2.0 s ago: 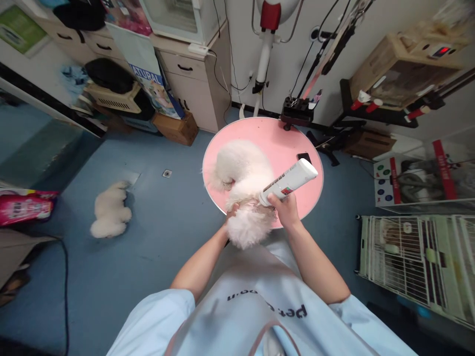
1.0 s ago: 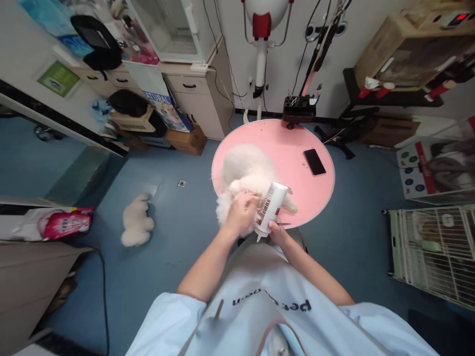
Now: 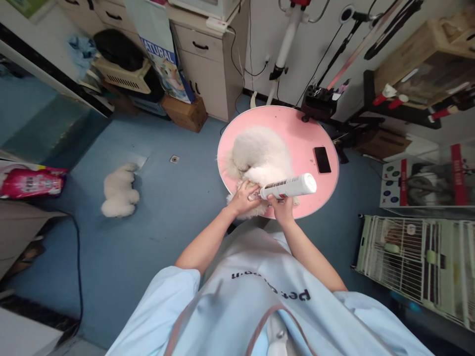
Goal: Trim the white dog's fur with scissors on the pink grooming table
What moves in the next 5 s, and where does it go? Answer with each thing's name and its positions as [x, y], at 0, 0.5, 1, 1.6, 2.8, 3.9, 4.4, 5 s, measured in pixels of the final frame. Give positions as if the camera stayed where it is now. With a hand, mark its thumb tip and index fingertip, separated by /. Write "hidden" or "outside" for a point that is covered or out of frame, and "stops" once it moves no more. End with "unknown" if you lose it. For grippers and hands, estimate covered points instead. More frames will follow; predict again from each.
white squeeze bottle with nozzle: [289, 187] [304, 188] [305, 195] [299, 192] [311, 198] [311, 198] hidden hidden
left hand: [260, 201]/[260, 186] [261, 201]/[260, 185] [267, 202]/[265, 185] stops
right hand: [268, 194]/[271, 189] [292, 190]/[287, 189] [283, 199]/[285, 194] [276, 197]/[279, 193] [270, 197]/[268, 199] stops

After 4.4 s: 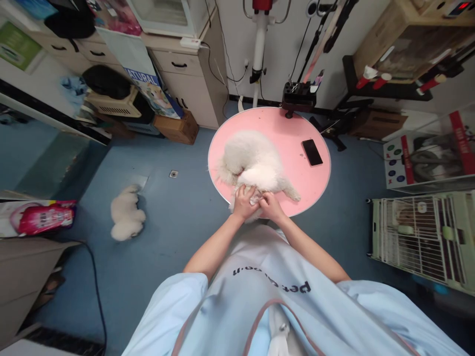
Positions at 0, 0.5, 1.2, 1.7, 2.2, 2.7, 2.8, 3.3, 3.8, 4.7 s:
fluffy white dog: [253, 165] [254, 164] [256, 165] [258, 166] [258, 166] [259, 165] [259, 165] [260, 165] [261, 165] [265, 168]
left hand: [260, 202]/[255, 187] [261, 201]/[256, 186] [262, 204]/[261, 190] [265, 198]/[263, 183] [266, 200]/[264, 182] [267, 200]/[265, 181] [268, 200]/[265, 181] [269, 195]/[268, 178] [261, 194]/[263, 174] [269, 188]/[267, 179]
right hand: [261, 199]/[258, 201] [260, 197]/[259, 199] [264, 201]/[262, 203] [268, 196]/[269, 199] [267, 198]/[269, 199] [269, 196]/[269, 197] [269, 197]/[269, 197] [270, 193]/[269, 194] [272, 195]/[269, 199] unknown

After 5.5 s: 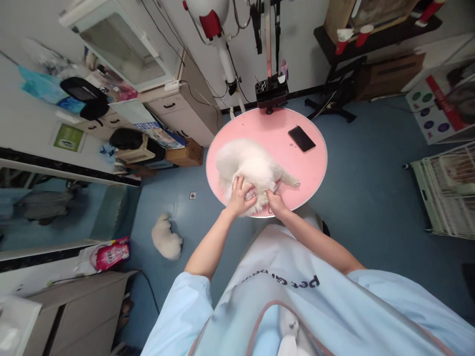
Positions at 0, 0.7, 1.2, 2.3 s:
slim metal scissors: hidden [268, 210] [259, 203] hidden
fluffy white dog: [248, 171] [247, 169] [247, 166] [251, 161]
left hand: [255, 198]/[254, 187] [259, 194]/[250, 177] [259, 190]/[254, 177] [259, 191]/[261, 192]

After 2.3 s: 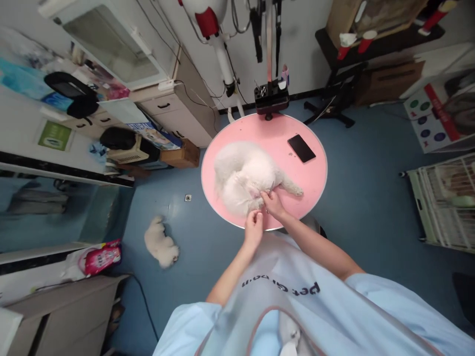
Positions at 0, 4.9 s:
fluffy white dog: [247, 175] [238, 173]
left hand: [255, 208]/[258, 209] [240, 192]/[242, 197]
right hand: [261, 192]/[262, 199] [232, 204]/[236, 205]

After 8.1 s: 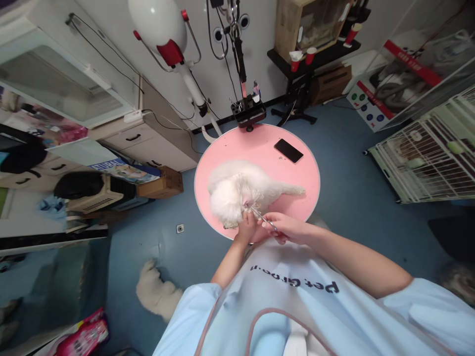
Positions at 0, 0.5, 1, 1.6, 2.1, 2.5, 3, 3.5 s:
slim metal scissors: [265, 222] [266, 224] [283, 241] [267, 200] [261, 201] [261, 202] stops
left hand: [251, 211]/[253, 216] [248, 209]/[252, 214] [223, 225]/[228, 230] [248, 192]/[251, 185] [242, 201]/[238, 189] [245, 205]/[241, 190] [248, 205]/[246, 195] [249, 205]/[244, 192]
right hand: [260, 226]/[266, 227] [267, 239]/[262, 231] [285, 251]/[275, 238] [252, 202]/[259, 206] [253, 207]/[254, 208] [245, 200]/[241, 202] [256, 205]/[253, 205] [255, 202]/[252, 203]

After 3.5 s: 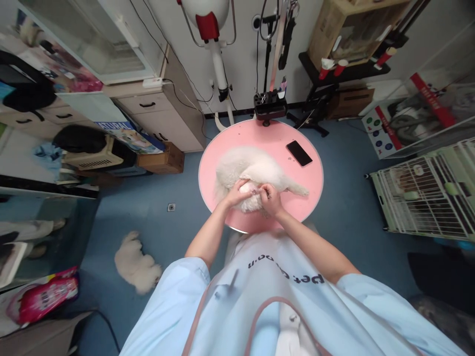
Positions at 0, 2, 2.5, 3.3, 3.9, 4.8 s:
left hand: [253, 193]/[251, 180] [249, 183]/[247, 166] [255, 185]/[251, 172] [259, 185]/[255, 168] [260, 182]/[255, 167] [259, 183]/[252, 169]

